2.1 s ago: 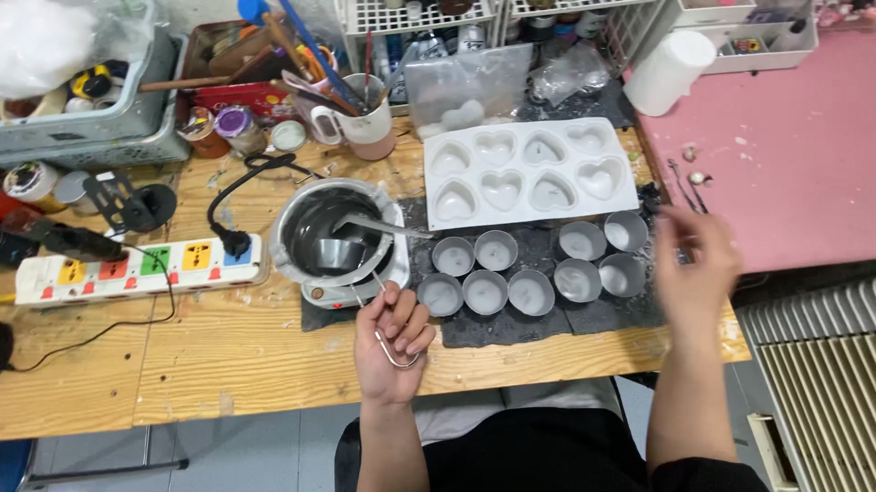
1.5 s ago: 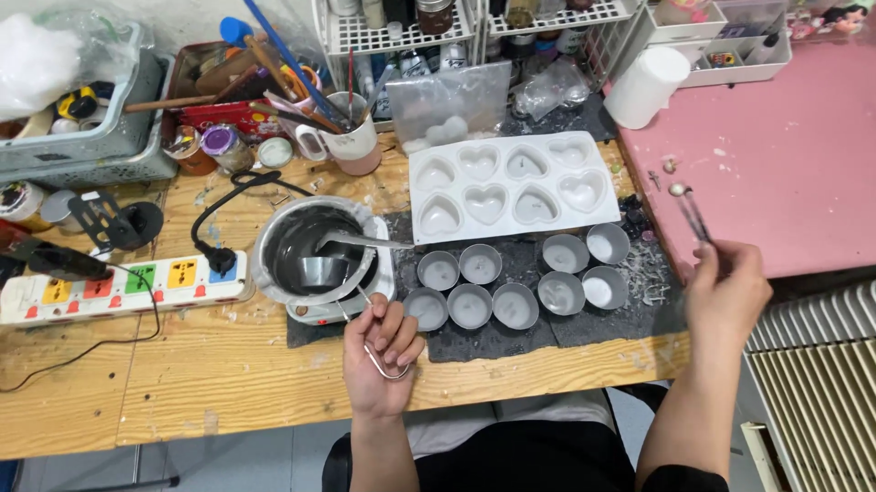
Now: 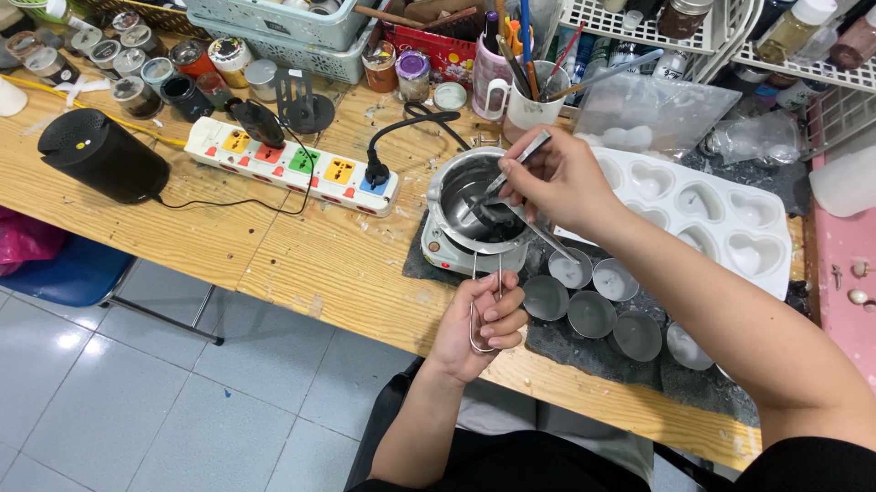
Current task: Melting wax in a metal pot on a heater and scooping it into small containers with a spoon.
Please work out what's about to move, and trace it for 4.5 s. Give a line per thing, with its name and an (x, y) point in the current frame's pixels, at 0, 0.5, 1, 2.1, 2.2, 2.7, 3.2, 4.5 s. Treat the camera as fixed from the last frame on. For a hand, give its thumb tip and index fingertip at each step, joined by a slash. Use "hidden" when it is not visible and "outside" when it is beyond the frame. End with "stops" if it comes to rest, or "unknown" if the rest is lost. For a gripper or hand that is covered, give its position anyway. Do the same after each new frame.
metal tweezers: (513, 165) (541, 137) (510, 151) (533, 179) (542, 190) (554, 207) (563, 218) (634, 157)
small shiny aluminium tealight cup: (475, 217) (484, 186) (473, 189) (500, 176) (506, 174) (518, 186) (520, 193) (560, 178)
right hand: (502, 170)/(509, 165) (536, 130)/(541, 129) (498, 153)/(513, 143) (553, 208)/(536, 194) (570, 211)/(541, 207) (565, 229)/(561, 235) (563, 238)/(580, 248) (617, 162)/(633, 138)

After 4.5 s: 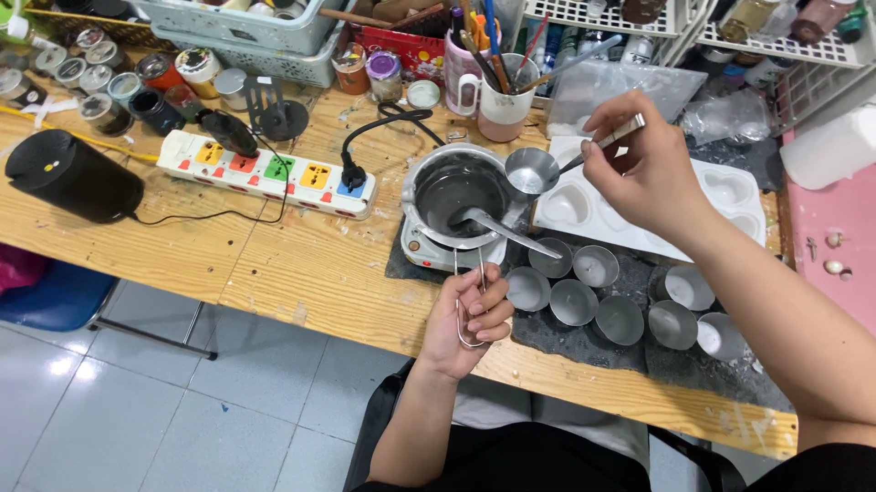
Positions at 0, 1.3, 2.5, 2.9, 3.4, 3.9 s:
metal spoon: (502, 230) (502, 230) (502, 230) (494, 223) (499, 210) (500, 210)
metal tweezers: (600, 145) (709, 289) (824, 315) stops
small shiny aluminium tealight cup: (531, 171) (635, 270) stops
left hand: (473, 271)/(486, 283) (469, 271)/(481, 281) (468, 284)/(479, 303) (470, 287)/(483, 307) stops
right hand: (586, 151)/(600, 126) (701, 292)/(729, 287) (566, 321)/(570, 252) (535, 241)/(529, 223) (536, 211)/(525, 200) (553, 207)/(540, 204)

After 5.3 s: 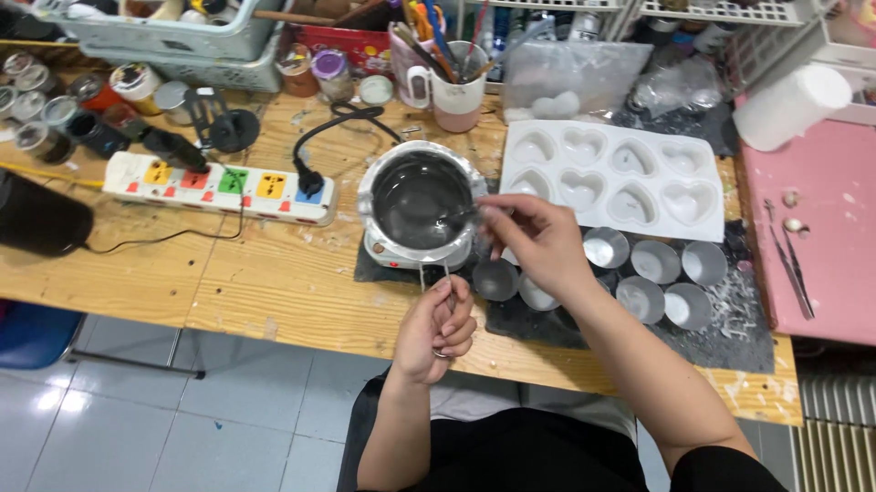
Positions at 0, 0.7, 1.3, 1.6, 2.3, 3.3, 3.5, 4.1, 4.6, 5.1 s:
metal spoon: (468, 213) (471, 211) (468, 192) (459, 203) (452, 204) (459, 235) (463, 237) (460, 245) (463, 246) (465, 231)
right hand: (492, 217)/(480, 203) (506, 194)/(493, 198) (506, 203)/(499, 197) (487, 228)/(475, 214) (483, 229)/(474, 219) (521, 227)/(504, 226) (529, 234)/(511, 233) (522, 258)/(509, 255) (525, 258)/(512, 259) (530, 202)/(513, 211)

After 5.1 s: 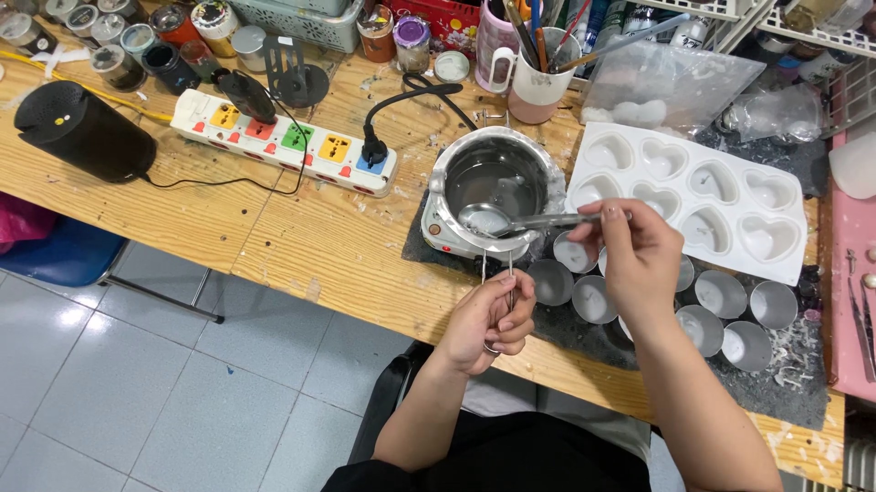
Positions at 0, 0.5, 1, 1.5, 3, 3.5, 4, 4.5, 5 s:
metal spoon: (531, 223) (563, 210) (696, 253) outside (531, 198) (537, 205) (526, 215) stops
right hand: (609, 205)/(586, 211) (652, 188)/(625, 197) (820, 284)/(783, 276) outside (557, 242)/(549, 217) (567, 224)/(562, 219) (559, 234)/(549, 224) (582, 220)/(565, 219) (605, 200)/(581, 208)

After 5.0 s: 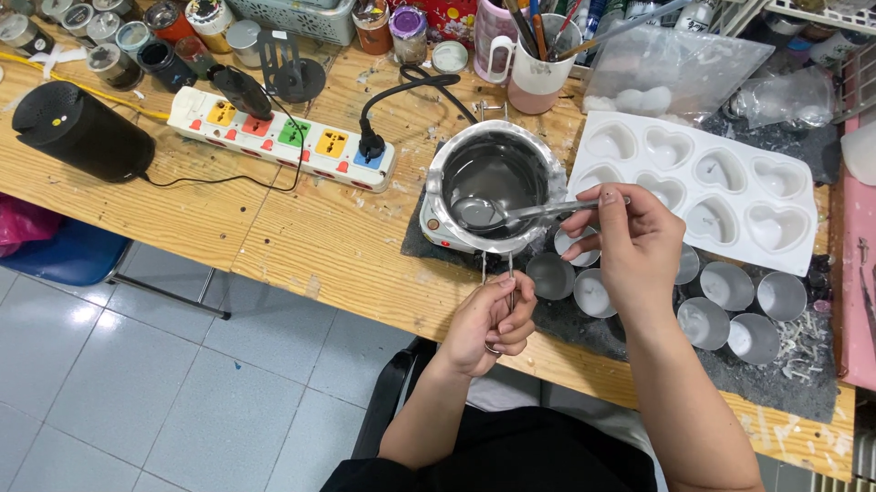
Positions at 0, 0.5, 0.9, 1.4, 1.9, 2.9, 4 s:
metal spoon: (531, 212) (527, 219) (526, 229) (533, 222) (530, 213) (550, 183) (511, 215)
left hand: (505, 278)/(524, 297) (505, 278)/(524, 297) (506, 278)/(523, 296) (507, 280)/(524, 295) (509, 279)/(525, 292) (509, 276)/(525, 289) (496, 261)/(512, 274)
right hand: (608, 189)/(583, 198) (601, 225)/(578, 224) (584, 253)/(572, 248) (612, 211)/(587, 217) (616, 196)/(591, 201) (588, 212)/(578, 195) (857, 346)/(875, 352)

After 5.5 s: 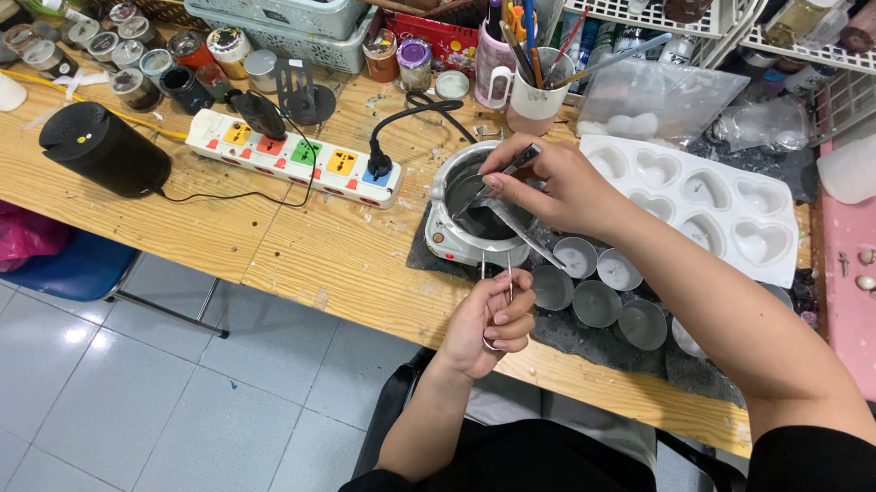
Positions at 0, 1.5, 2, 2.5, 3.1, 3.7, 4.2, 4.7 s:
metal melting pot with wire handle: (487, 197) (513, 191) (512, 192) (515, 189) (503, 190) (487, 198) stops
metal tweezers: (498, 179) outside outside outside (864, 331) stops
small tealight cup with wax residue: (688, 336) (688, 336) (688, 336) (688, 336) (713, 332) (559, 189) (497, 190) (487, 195)
left hand: (504, 275)/(522, 286) (502, 271)/(512, 281) (501, 271)/(512, 280) (500, 269)/(512, 281) (502, 277)/(535, 260) (522, 314)/(548, 257) (514, 325)/(548, 257) (515, 325)/(547, 259)
right hand: (493, 185)/(490, 173) outside outside outside (721, 372)/(726, 356) (588, 223)/(581, 207) (523, 207)/(517, 202) (541, 244)/(543, 221)

